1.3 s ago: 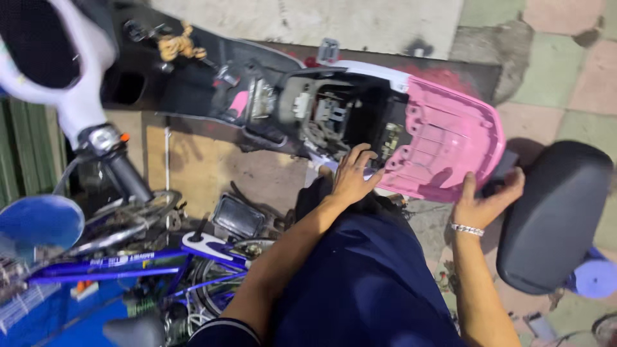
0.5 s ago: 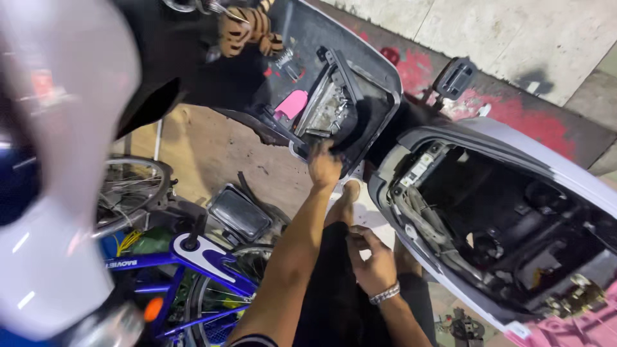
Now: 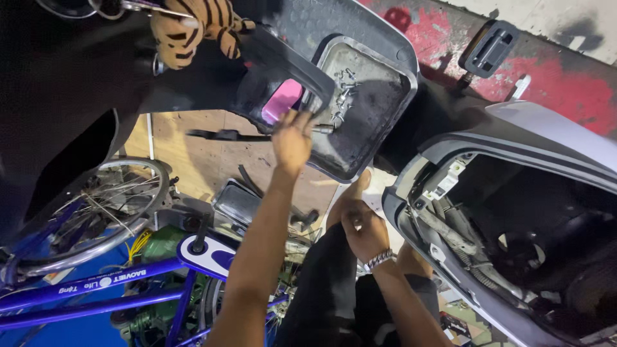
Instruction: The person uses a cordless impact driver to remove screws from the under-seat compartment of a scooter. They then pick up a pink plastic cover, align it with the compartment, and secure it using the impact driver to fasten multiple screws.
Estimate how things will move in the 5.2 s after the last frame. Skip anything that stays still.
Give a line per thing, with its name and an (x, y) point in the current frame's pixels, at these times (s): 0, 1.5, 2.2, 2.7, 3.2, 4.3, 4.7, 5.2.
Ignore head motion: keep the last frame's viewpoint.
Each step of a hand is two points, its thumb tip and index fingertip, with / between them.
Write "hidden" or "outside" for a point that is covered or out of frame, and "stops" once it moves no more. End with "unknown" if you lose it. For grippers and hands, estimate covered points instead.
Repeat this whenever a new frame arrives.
metal parts tray: (359, 106) (359, 106) (359, 106) (359, 106) (354, 130) (339, 272) (336, 269) (338, 220)
black U-shaped plastic trim: (320, 96) (291, 103) stops
handful of silver bolts: (344, 94) (341, 99) (346, 79) (341, 101) hidden hidden hidden hidden
left hand: (312, 123)/(308, 112) (344, 112)/(337, 113) (351, 81)/(347, 83) (342, 93)/(349, 96) (333, 157)/(326, 178) (343, 284)/(343, 301) (331, 287)/(335, 300) (328, 271)/(331, 280)
right hand: (344, 214)/(350, 202) (342, 188)/(344, 179) (346, 186)/(350, 181) (352, 192)/(363, 185) (350, 198)/(352, 192) (365, 300)/(365, 294) (358, 294)/(362, 287) (357, 261)/(367, 245)

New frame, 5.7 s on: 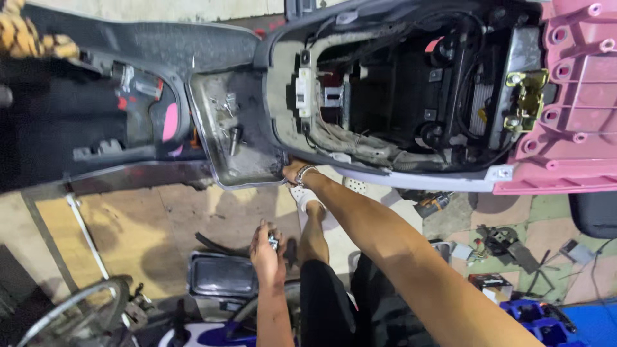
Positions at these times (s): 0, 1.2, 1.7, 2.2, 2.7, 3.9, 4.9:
handful of silver bolts: (273, 241) (485, 271) outside outside hidden (608, 216) outside
pink plastic cover: (583, 96) (583, 96) (583, 96) (597, 91) (574, 94) outside outside
left hand: (262, 223)/(271, 226) (498, 288)/(499, 254) outside (611, 71)/(614, 62) (590, 69)/(587, 58) (581, 75)/(574, 68) outside
right hand: (278, 159)/(284, 166) (464, 228)/(438, 231) (541, 193)/(549, 233) outside (616, 155)/(582, 175) outside/(590, 196) outside/(610, 189)

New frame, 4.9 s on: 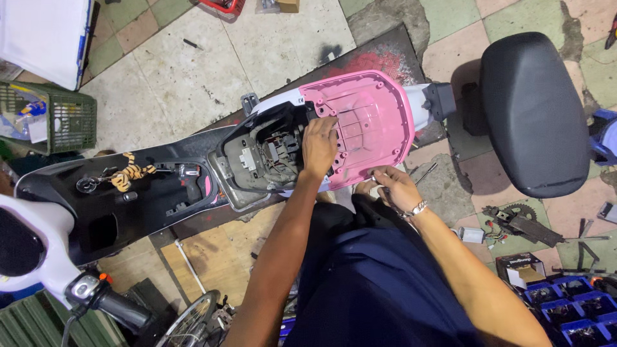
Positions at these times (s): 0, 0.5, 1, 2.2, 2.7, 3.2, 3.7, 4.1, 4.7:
handful of silver bolts: (376, 179) (349, 180) hidden hidden hidden hidden hidden hidden hidden
left hand: (334, 131)/(335, 123) (349, 183)/(344, 175) (334, 152)/(330, 144) (339, 151)/(344, 143) stops
right hand: (377, 172)/(371, 175) (353, 175)/(352, 187) (363, 166)/(373, 177) (362, 167)/(373, 174) (363, 167)/(373, 177) (362, 167)/(374, 177) (362, 167)/(373, 182) stops

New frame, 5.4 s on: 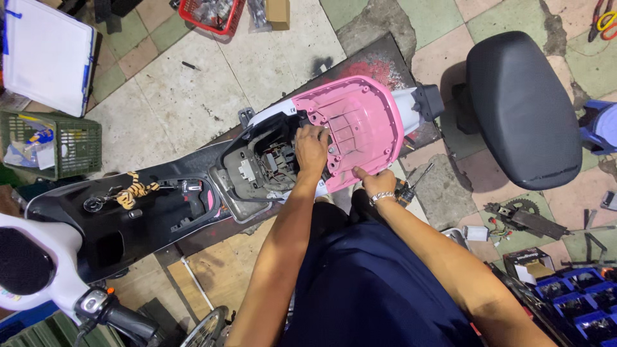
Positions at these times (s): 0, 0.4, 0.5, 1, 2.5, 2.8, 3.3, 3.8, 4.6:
left hand: (327, 129)/(323, 129) (327, 132)/(324, 127) (328, 131)/(324, 127) (328, 133)/(321, 128) (330, 189)/(325, 186) (323, 172)/(321, 164) (333, 167)/(332, 164) stops
right hand: (356, 169)/(369, 183) (356, 169)/(371, 182) (356, 169)/(370, 182) (355, 169)/(368, 177) (348, 182)/(351, 198) (349, 172)/(356, 177) (350, 170)/(367, 184) (348, 170)/(359, 182) (349, 170)/(366, 184)

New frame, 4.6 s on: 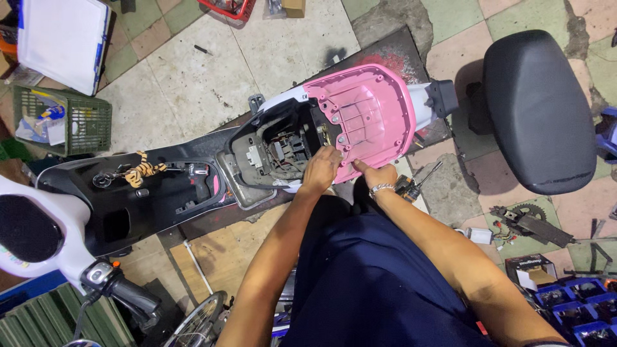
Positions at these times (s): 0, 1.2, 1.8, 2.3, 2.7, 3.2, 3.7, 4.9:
left hand: (340, 161)/(340, 154) (314, 149)/(313, 140) (316, 110)/(311, 108) (323, 108)/(320, 106) (329, 105)/(326, 108) stops
right hand: (357, 162)/(374, 178) (333, 143)/(328, 137) (339, 97)/(354, 79) (339, 95)/(358, 81) stops

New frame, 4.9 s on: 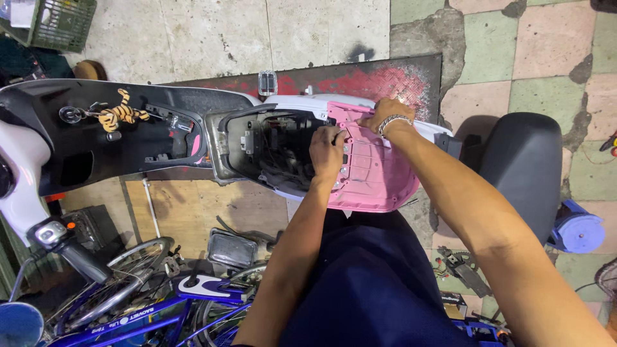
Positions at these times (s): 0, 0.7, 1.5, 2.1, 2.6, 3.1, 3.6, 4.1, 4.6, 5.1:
black and red cordless impact driver: (179, 132) (179, 132) (179, 132) (181, 129) (173, 124) (169, 140) (225, 168) (253, 177) (262, 181) (267, 181)
pink plastic cover: (374, 160) (372, 161) (319, 150) hidden hidden hidden hidden hidden hidden hidden
left hand: (344, 133)/(339, 132) (340, 136)/(338, 130) (197, 158)/(196, 160) (192, 143)/(172, 140) (183, 140)/(169, 133) (178, 142)/(177, 137) (209, 161)/(209, 157) (219, 143)/(220, 138) (225, 128)/(223, 122) (232, 133)/(231, 129)
right hand: (357, 123)/(383, 115) (358, 124)/(381, 114) (205, 173)/(207, 168) (196, 176)/(198, 172) (193, 176)/(196, 172) (189, 170)/(193, 161) (222, 180)/(227, 176) (252, 183)/(251, 178) (265, 199)/(257, 192) (274, 202)/(263, 192)

